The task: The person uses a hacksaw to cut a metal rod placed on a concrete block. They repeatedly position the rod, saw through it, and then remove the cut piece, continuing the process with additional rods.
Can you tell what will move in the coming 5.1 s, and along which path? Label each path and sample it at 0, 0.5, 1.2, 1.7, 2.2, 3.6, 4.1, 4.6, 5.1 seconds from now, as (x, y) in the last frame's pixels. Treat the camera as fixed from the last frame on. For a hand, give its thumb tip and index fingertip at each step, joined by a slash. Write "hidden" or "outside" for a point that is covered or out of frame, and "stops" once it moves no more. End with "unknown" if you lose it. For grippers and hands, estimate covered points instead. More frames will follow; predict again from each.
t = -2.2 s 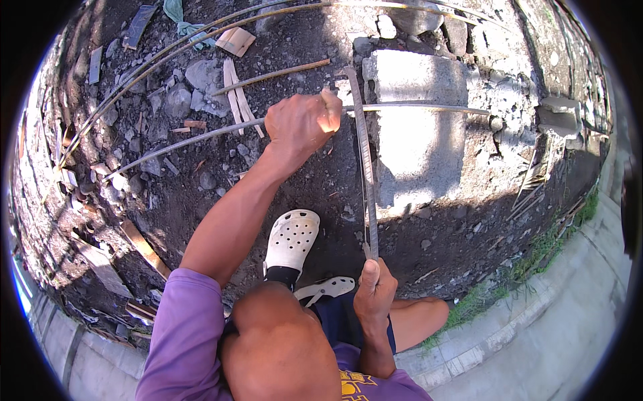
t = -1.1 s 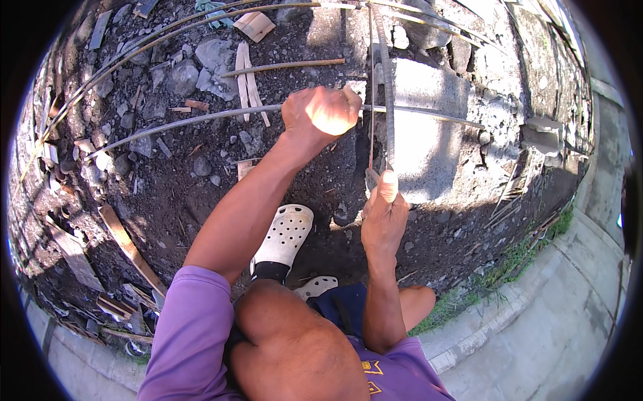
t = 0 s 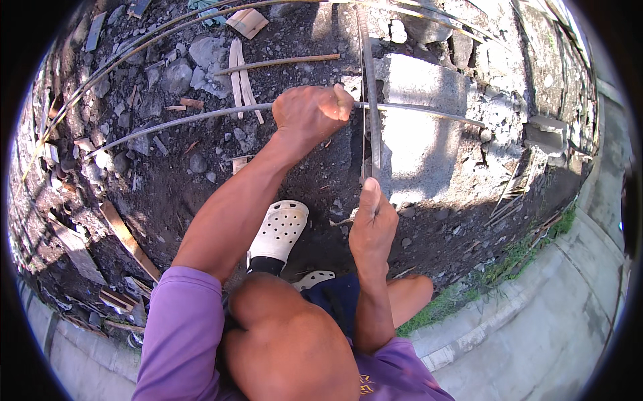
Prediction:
hacksaw: (374, 118) (380, 122) (377, 126) (375, 149) (372, 188) (376, 187) (379, 188) (380, 185) (381, 170)
right hand: (367, 194)/(361, 215) (377, 204)/(365, 223) (370, 206)/(359, 223) (368, 220)/(358, 238) (364, 247)/(357, 264) (369, 250)/(361, 261) (376, 247)/(362, 265) (373, 240)/(359, 253) (374, 227)/(362, 247)

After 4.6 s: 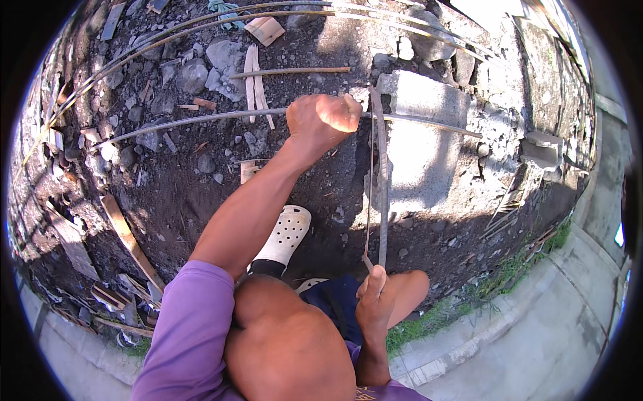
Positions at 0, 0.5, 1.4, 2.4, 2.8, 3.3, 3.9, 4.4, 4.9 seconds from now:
hacksaw: (384, 193) (385, 180) (380, 191) (384, 191) (382, 199) (382, 202) (377, 130) (372, 116) (375, 112)
right hand: (376, 245)/(361, 258) (377, 233)/(363, 253) (373, 249)/(358, 263) (375, 242)/(362, 256) (374, 255)/(361, 263) (373, 258)/(360, 271) (370, 203)/(361, 221) (367, 189)/(358, 210) (371, 183)/(360, 204)

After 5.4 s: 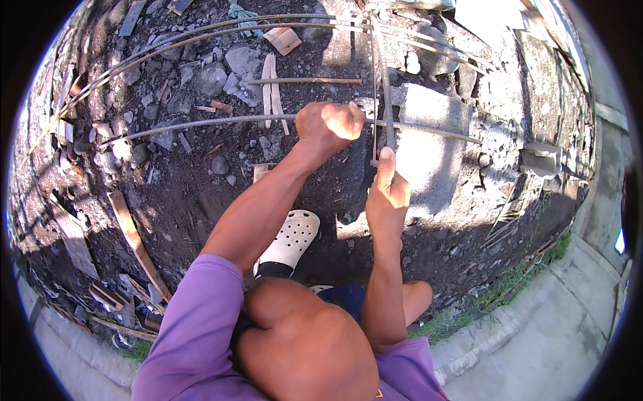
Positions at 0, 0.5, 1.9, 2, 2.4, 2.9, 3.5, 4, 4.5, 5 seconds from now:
hacksaw: (388, 102) (381, 112) (382, 117) (384, 122) (387, 127) (381, 156) (379, 142) (383, 173) (384, 166) (382, 164)
steel rebar rod: (293, 117) (293, 116) (292, 117) (291, 117) (292, 114) (293, 132) (287, 120) (291, 122) stops
left hand: (353, 105)/(340, 125) (351, 107)/(340, 126) (352, 107)/(337, 126) (351, 106)/(336, 126) (353, 104)/(337, 121) (352, 126)/(343, 139) (346, 124)/(338, 125) (350, 121)/(336, 131) (353, 115)/(339, 133) (351, 110)/(338, 131)
right hand: (385, 175)/(372, 200) (377, 181)/(368, 202) (373, 194)/(365, 212) (374, 193)/(364, 208) (382, 195)/(374, 215) (367, 216)/(354, 236) (368, 204)/(359, 221) (375, 225)/(364, 247) (374, 223)/(362, 241) (372, 224)/(362, 241)

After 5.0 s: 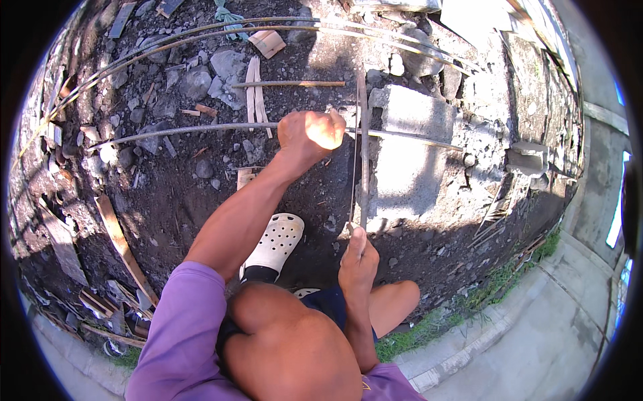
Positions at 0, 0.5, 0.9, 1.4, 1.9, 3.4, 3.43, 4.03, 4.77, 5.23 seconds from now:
hacksaw: (365, 165) (361, 147) (363, 209) (375, 122) (366, 154) (366, 161) (367, 175) (368, 201) (369, 130) (368, 129)
right hand: (356, 226)/(347, 243) (355, 219)/(348, 239) (355, 262)/(345, 277) (372, 177)/(357, 207) (360, 215)/(349, 229) (360, 216)/(348, 230) (360, 231)/(345, 240) (358, 258)/(347, 274) (359, 195)/(351, 214) (357, 195)/(349, 209)

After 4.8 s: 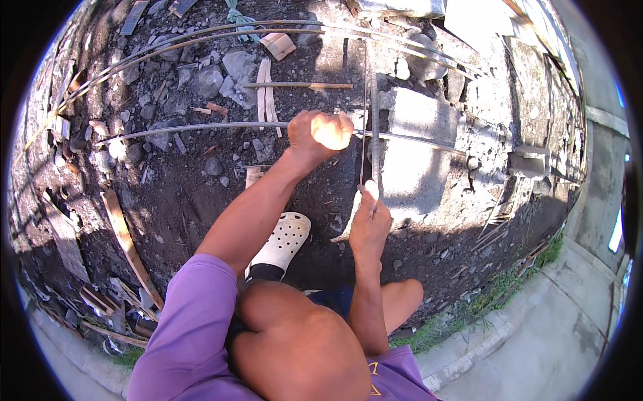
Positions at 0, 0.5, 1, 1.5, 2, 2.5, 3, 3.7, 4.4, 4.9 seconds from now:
hacksaw: (376, 130) (375, 129) (375, 127) (372, 131) (371, 141) (370, 123) (370, 132) (367, 203) (488, 243) (402, 234)
left hand: (340, 115)/(331, 135) (343, 122)/(334, 139) (340, 119)/(330, 137) (341, 119)/(329, 136) (343, 114)/(331, 131) (342, 116)/(330, 133) (342, 117)/(333, 134) (340, 114)/(329, 133) (336, 120)/(325, 116) (319, 126)/(311, 116)
right hand: (366, 193)/(357, 213) (365, 194)/(355, 208) (362, 188)/(354, 205) (363, 195)/(355, 215) (359, 207)/(353, 219) (364, 186)/(356, 205) (363, 197)/(353, 212) (359, 254)/(351, 271) (452, 283)/(424, 290) (426, 249)/(427, 250)

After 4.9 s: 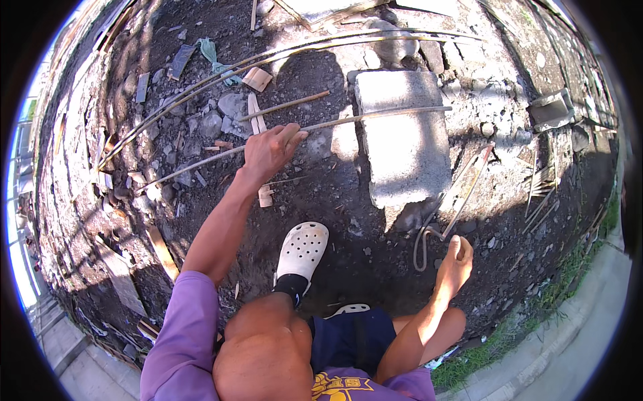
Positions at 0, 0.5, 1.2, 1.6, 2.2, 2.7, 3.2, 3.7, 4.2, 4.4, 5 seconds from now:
steel rebar rod: (263, 142) (228, 232) (212, 226) (229, 228) (243, 240) (237, 247) (248, 243) (242, 245) (227, 228) (221, 209) (207, 177)
left hand: (304, 135)/(296, 129) (258, 228)/(250, 215) (211, 235)/(192, 230) (194, 233)/(178, 231) (199, 242)/(184, 246) (199, 256)/(178, 265) (209, 240)/(192, 238) (209, 249)/(184, 258) (136, 241)/(109, 257) (137, 222)/(108, 230) (107, 201)/(84, 214)
right hand: (457, 237)/(461, 239) (376, 214)/(385, 168) (320, 228)/(338, 225) (335, 226)/(351, 223) (336, 239)/(353, 238) (342, 241)/(358, 242) (351, 251)/(370, 262) (352, 255)/(368, 269) (350, 256)/(371, 277) (367, 249)/(381, 277) (381, 229)/(390, 263)

